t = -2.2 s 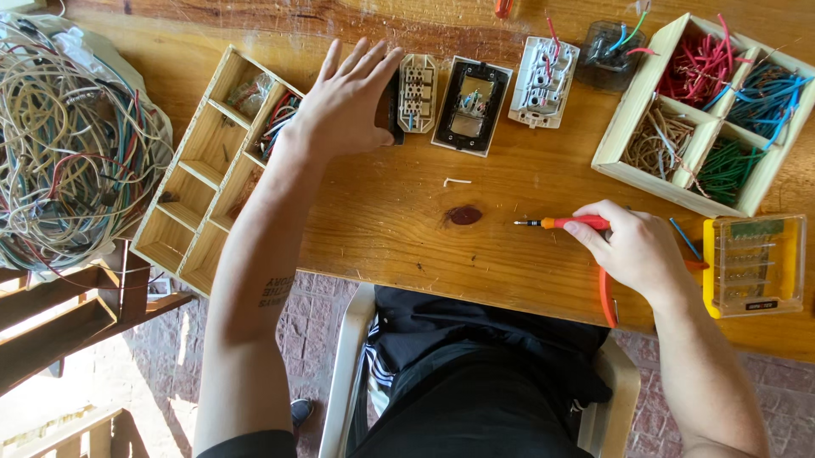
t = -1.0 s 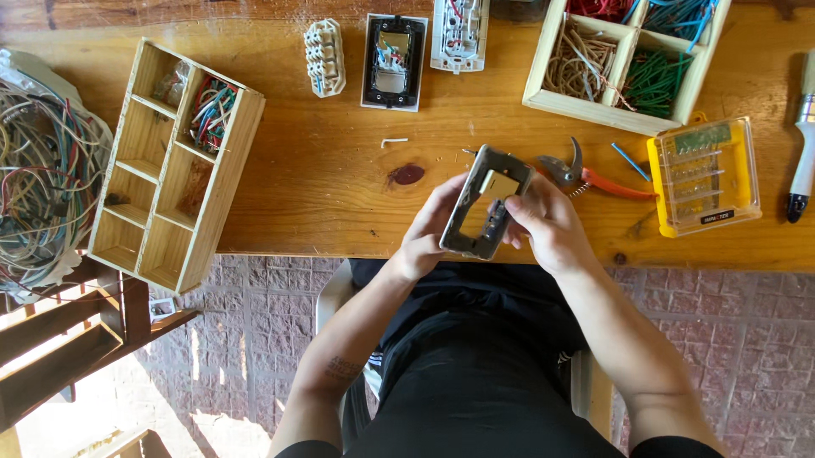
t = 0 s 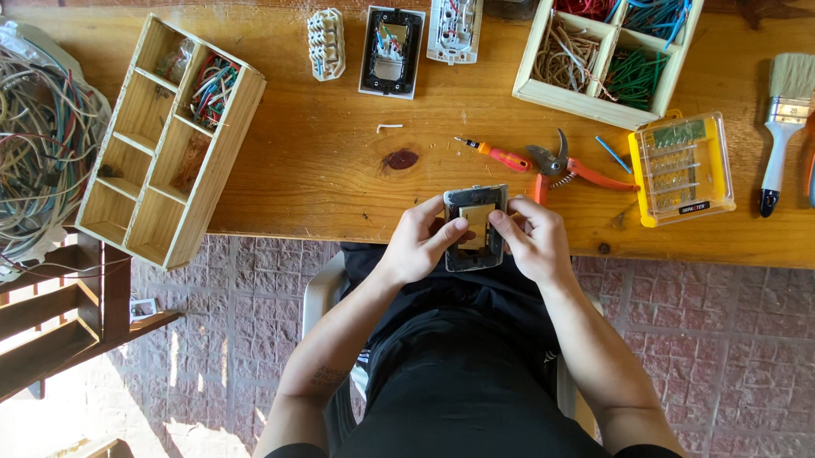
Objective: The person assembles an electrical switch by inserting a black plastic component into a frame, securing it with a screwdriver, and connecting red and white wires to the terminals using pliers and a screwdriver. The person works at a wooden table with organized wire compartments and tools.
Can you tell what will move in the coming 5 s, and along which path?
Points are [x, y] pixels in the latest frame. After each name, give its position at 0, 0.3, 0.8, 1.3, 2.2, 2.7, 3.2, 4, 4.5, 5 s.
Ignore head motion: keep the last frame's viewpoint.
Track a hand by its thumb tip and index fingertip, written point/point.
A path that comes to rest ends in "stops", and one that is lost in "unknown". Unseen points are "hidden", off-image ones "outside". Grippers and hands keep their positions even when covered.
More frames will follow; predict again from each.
dark switch frame with beige rocker: [474, 228] [493, 226] [490, 220] [475, 210] [481, 209] [482, 224] [482, 222] [480, 224] [477, 211] [472, 209]
beige triple switch block: [326, 45] [326, 45] [321, 39] [347, 91] [312, 67] stops
short red jumper wire: hidden hidden hidden hidden hidden hidden [419, 32] [443, 59] [458, 75] [465, 73]
left hand: [470, 217]/[476, 203] [444, 197]/[459, 177] [340, 60]/[298, 26] [326, 110]/[341, 87] [430, 158]/[434, 152] [483, 43]/outside [433, 36]/[440, 28] [459, 52]/[421, 9] [439, 60]/[437, 67] [446, 80]/[449, 71]
right hand: [495, 210]/[497, 220] [515, 202]/[501, 209] [513, 197]/[499, 196] [493, 185]/[482, 193] [499, 181]/[487, 190] [508, 201]/[492, 202] [507, 201]/[492, 199] [505, 202]/[491, 207] [502, 191]/[491, 199] [490, 184]/[481, 197]

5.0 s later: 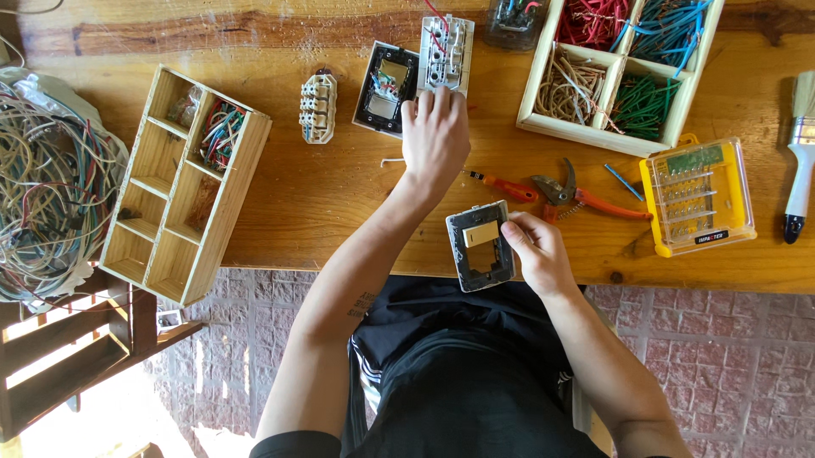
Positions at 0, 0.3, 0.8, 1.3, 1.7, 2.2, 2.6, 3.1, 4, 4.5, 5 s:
dark switch frame with beige rocker: [480, 247] [483, 246] [482, 248] [482, 249] [483, 249] [488, 245] [494, 245] [530, 262] [496, 282] [511, 310] [514, 311]
short red jumper wire: [470, 108] [457, 90] [432, 55] [435, 52] [432, 58] [435, 61] hidden hidden hidden hidden hidden
left hand: [450, 115]/[454, 107] [429, 82]/[430, 61] [434, 60]/[433, 61] [435, 56]/[438, 58] [436, 63]/[436, 63] [434, 66]/[434, 71] [426, 80]/[423, 61] [510, 287]/[511, 217] [478, 280]/[473, 232] [483, 302]/[488, 256] [483, 301]/[488, 255]
right hand: [497, 222]/[489, 233] [506, 226]/[498, 235] [505, 229]/[493, 231] [506, 229]/[494, 230] [507, 230]/[495, 229] [514, 227]/[502, 229] [522, 228]/[511, 237] [527, 233]/[505, 235] [517, 276]/[503, 264] [539, 302]/[512, 291] [534, 308]/[512, 288]

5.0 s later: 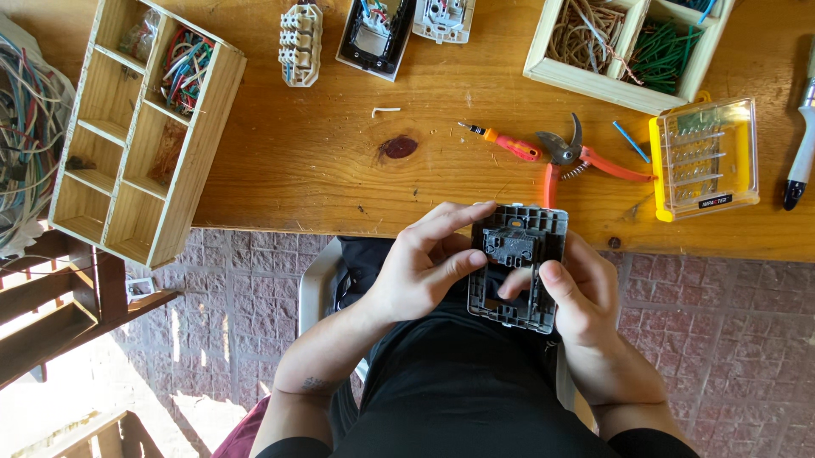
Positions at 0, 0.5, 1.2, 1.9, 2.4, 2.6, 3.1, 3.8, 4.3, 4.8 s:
dark switch frame with beige rocker: [517, 267] [522, 268] [517, 265] [511, 262] [507, 257] [511, 259] [512, 261] [508, 257] [499, 231] [493, 235]
left hand: [483, 257]/[490, 207] [485, 255]/[496, 208] [482, 261]/[490, 213] [483, 263]/[484, 218] [480, 260]/[482, 215] [479, 255]/[483, 208] [479, 243]/[490, 202] [486, 233]/[502, 199] [475, 231]/[472, 195] [481, 235]/[478, 199]
right hand: [541, 262]/[516, 243] [546, 274]/[521, 228] [552, 268]/[515, 239] [547, 255]/[512, 267] [540, 247]/[507, 258] [548, 254]/[516, 262] [532, 274]/[515, 226] [497, 289]/[520, 213] [534, 216]/[506, 224] [522, 214]/[504, 231]

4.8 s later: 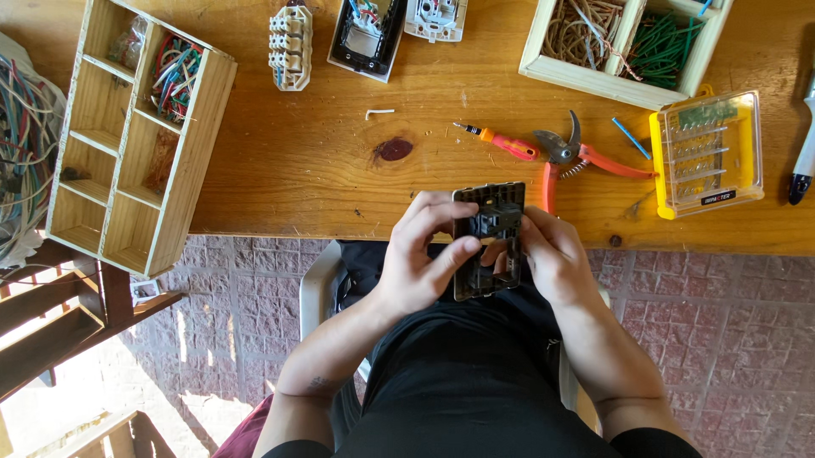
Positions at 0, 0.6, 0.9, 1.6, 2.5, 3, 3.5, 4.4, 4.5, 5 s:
dark switch frame with beige rocker: [489, 240] [490, 234] [495, 232] [492, 237] [474, 218] [479, 225] [480, 214] [466, 191] [464, 192] [465, 184]
orange-red bit screwdriver: [499, 141] [499, 141] [499, 141] [499, 141] [499, 141] [499, 141] [514, 136] [538, 129] [557, 145] [542, 221]
left hand: [475, 242]/[472, 206] [474, 243]/[478, 212] [468, 234]/[475, 206] [461, 235]/[464, 206] [464, 236]/[446, 211] [466, 240]/[455, 207] [463, 223]/[446, 179] [460, 195]/[435, 173] [452, 196]/[439, 165] [467, 238]/[462, 184]
right hand: [518, 219]/[500, 236] [510, 215]/[488, 242] [510, 220]/[514, 256] [524, 224]/[511, 246] [488, 226]/[496, 174] [505, 220]/[498, 178] [503, 215]/[502, 199] [549, 152]/[570, 135] [575, 168]/[591, 146] [543, 242]/[532, 222]

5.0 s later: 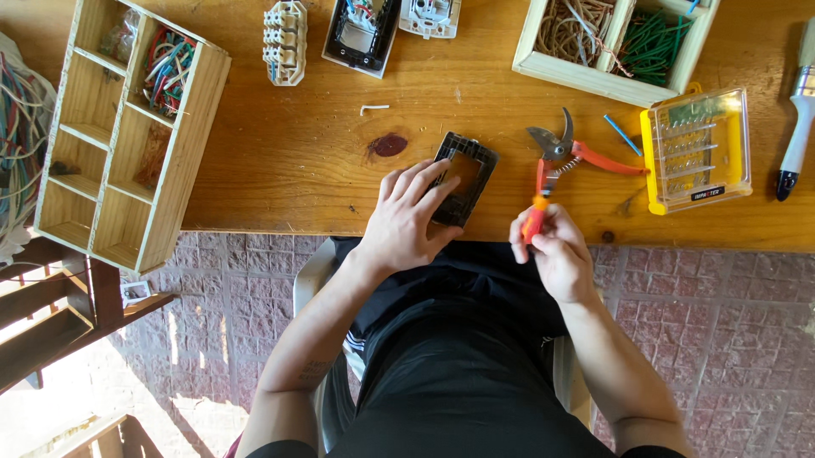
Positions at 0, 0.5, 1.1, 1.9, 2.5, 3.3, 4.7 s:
dark switch frame with beige rocker: [460, 179] [464, 166] [472, 158] [471, 158] [469, 157] stops
orange-red bit screwdriver: [536, 216] [518, 191] [517, 182] [514, 181] [512, 174] [523, 184] [515, 183]
left hand: [461, 233]/[457, 178] [456, 197]/[459, 173] [467, 184]/[468, 164] [465, 184]/[468, 164] [466, 184]/[467, 162] stops
right hand: [537, 237]/[526, 218] [528, 196]/[535, 182] [523, 189]/[525, 171] [514, 186]/[513, 171] [513, 180]/[514, 167] [526, 190]/[525, 176] [510, 190]/[514, 173]

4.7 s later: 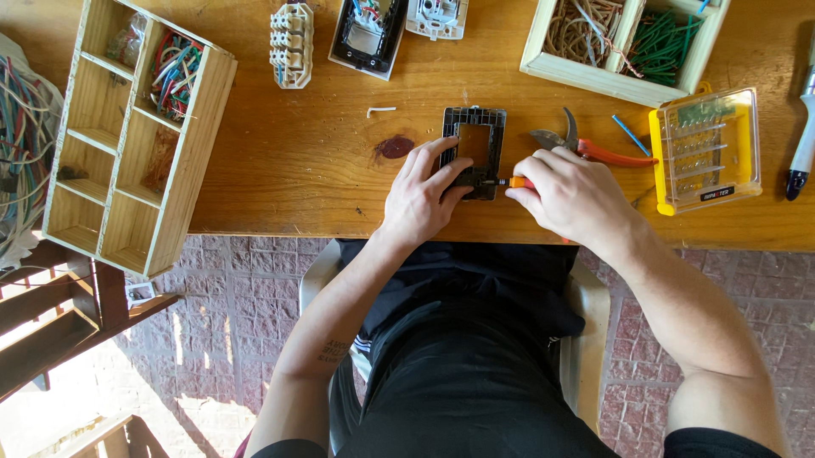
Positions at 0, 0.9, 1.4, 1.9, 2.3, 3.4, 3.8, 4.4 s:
dark switch frame with beige rocker: [471, 153] [471, 152] [478, 148] [461, 157] [478, 157] [488, 162] stops
orange-red bit screwdriver: [522, 183] [519, 184] [559, 177] [550, 135] [504, 89] [518, 97] stops
red wire piece with stripped end: hidden hidden hidden hidden hidden outside [588, 80] [558, 167]
left hand: [470, 184]/[470, 160] [471, 181]/[470, 157] [433, 163]/[455, 135] [446, 152]/[465, 130] [478, 143]/[492, 127] [514, 111]/[528, 93] [556, 110]/[568, 110] [522, 203]/[522, 206]
right hand: [517, 191]/[521, 174] [505, 185]/[507, 167] [541, 178]/[543, 160] [535, 134]/[538, 115] [505, 86]/[504, 69] outside [610, 57]/[601, 54] [534, 173]/[544, 190]

